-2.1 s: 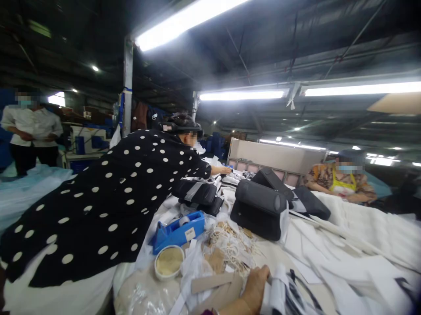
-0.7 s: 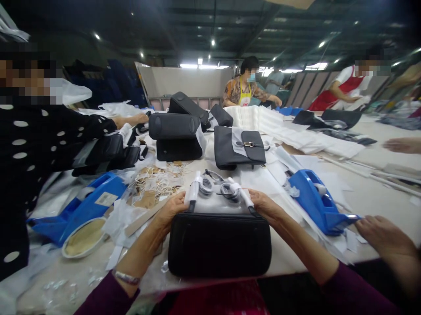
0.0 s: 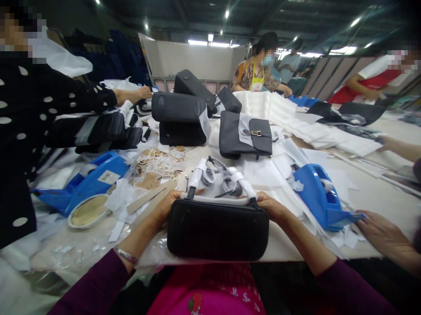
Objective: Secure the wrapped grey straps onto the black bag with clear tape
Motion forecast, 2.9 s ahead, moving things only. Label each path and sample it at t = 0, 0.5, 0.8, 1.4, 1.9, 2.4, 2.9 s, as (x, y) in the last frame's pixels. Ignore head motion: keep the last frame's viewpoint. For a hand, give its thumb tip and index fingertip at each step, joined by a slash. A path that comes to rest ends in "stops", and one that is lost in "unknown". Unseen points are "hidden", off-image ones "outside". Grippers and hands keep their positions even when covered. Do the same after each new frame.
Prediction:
black bag with wrapped grey straps: (218, 214) (217, 214) (215, 217) (214, 217) (214, 218) (218, 219) (198, 223)
left hand: (195, 206)/(202, 196) (178, 197)/(198, 193) (186, 212)/(198, 197) (190, 210)/(193, 206) (191, 205)/(192, 202) (191, 221)/(185, 206) (185, 227)/(183, 209)
right hand: (249, 209)/(250, 212) (270, 195)/(244, 195) (254, 209)/(247, 209) (247, 208)/(249, 201) (240, 203)/(245, 204) (245, 207)/(250, 204) (194, 216)/(199, 203)

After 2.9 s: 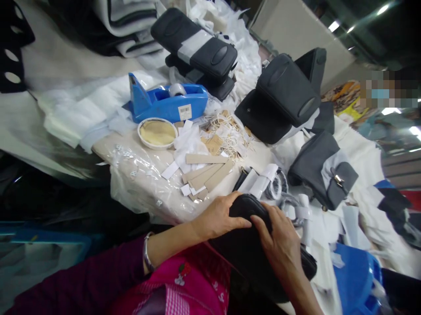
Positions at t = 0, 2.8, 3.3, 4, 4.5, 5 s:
black bag with wrapped grey straps: (263, 232) (343, 258) (373, 230) (277, 237) (282, 239) (274, 237)
right hand: (257, 220)/(262, 207) (368, 312)/(344, 281) outside (318, 294)/(311, 275) (321, 271)/(319, 245) (306, 253)/(301, 238)

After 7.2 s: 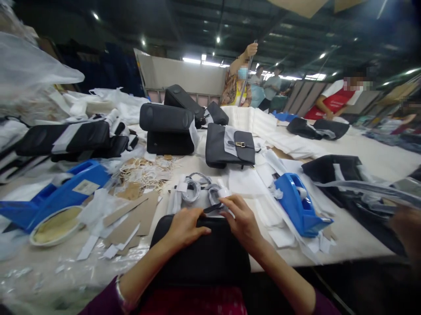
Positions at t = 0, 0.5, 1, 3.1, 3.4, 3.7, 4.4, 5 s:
black bag with wrapped grey straps: (201, 232) (199, 234) (192, 219) hidden (199, 233) (202, 233) (208, 234) (205, 236)
long white foam strip: hidden hidden hidden hidden (221, 165) (277, 218) (260, 230) hidden
left hand: (209, 230)/(206, 220) (209, 233)/(211, 209) (203, 231)/(208, 207) unknown
right hand: (226, 211)/(220, 203) (218, 197)/(215, 195) (222, 196)/(212, 195) (191, 155)/(194, 151) (240, 178)/(235, 174) (301, 232)/(296, 236) (282, 234)/(274, 233) (239, 228)/(236, 215)

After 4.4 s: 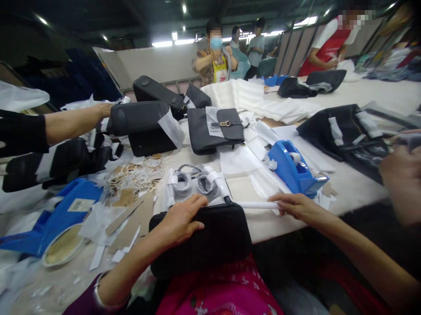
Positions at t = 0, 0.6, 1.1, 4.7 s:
black bag with wrapped grey straps: (199, 222) (202, 223) (199, 223) (197, 210)
left hand: (201, 225)/(207, 212) (200, 229)/(206, 212) (204, 220)/(205, 206) (194, 173)/(194, 165)
right hand: (273, 205)/(268, 205) (232, 209)/(228, 197) (221, 211)/(231, 189) (167, 121)/(172, 126)

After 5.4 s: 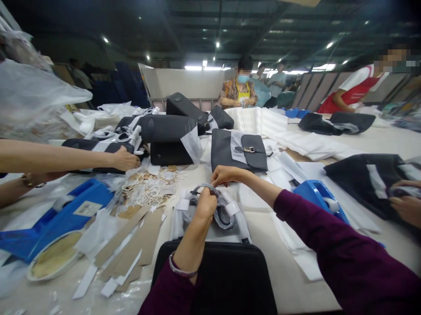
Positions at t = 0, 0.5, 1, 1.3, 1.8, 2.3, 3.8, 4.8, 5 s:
brown hang tag with string: (224, 184) (228, 181) (221, 187) (220, 189) (210, 173) (217, 183) (205, 187) (234, 185) (243, 177)
right hand: (212, 189)/(215, 189) (212, 181)/(215, 183) (214, 187)/(210, 188) (212, 189)/(212, 188) (222, 180)/(216, 170) (212, 185)/(209, 182) (202, 187)/(199, 186) (233, 188)/(233, 189) (242, 179)/(241, 180)

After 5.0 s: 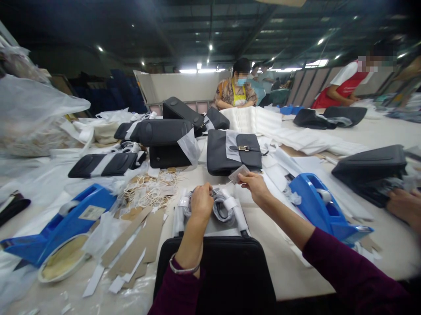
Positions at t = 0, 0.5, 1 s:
brown hang tag with string: (239, 174) (216, 213) hidden
left hand: (206, 194)/(213, 192) (200, 186)/(202, 178) (208, 202)/(213, 200)
right hand: (238, 176)/(238, 177) (222, 211)/(213, 209) (212, 249)/(203, 244)

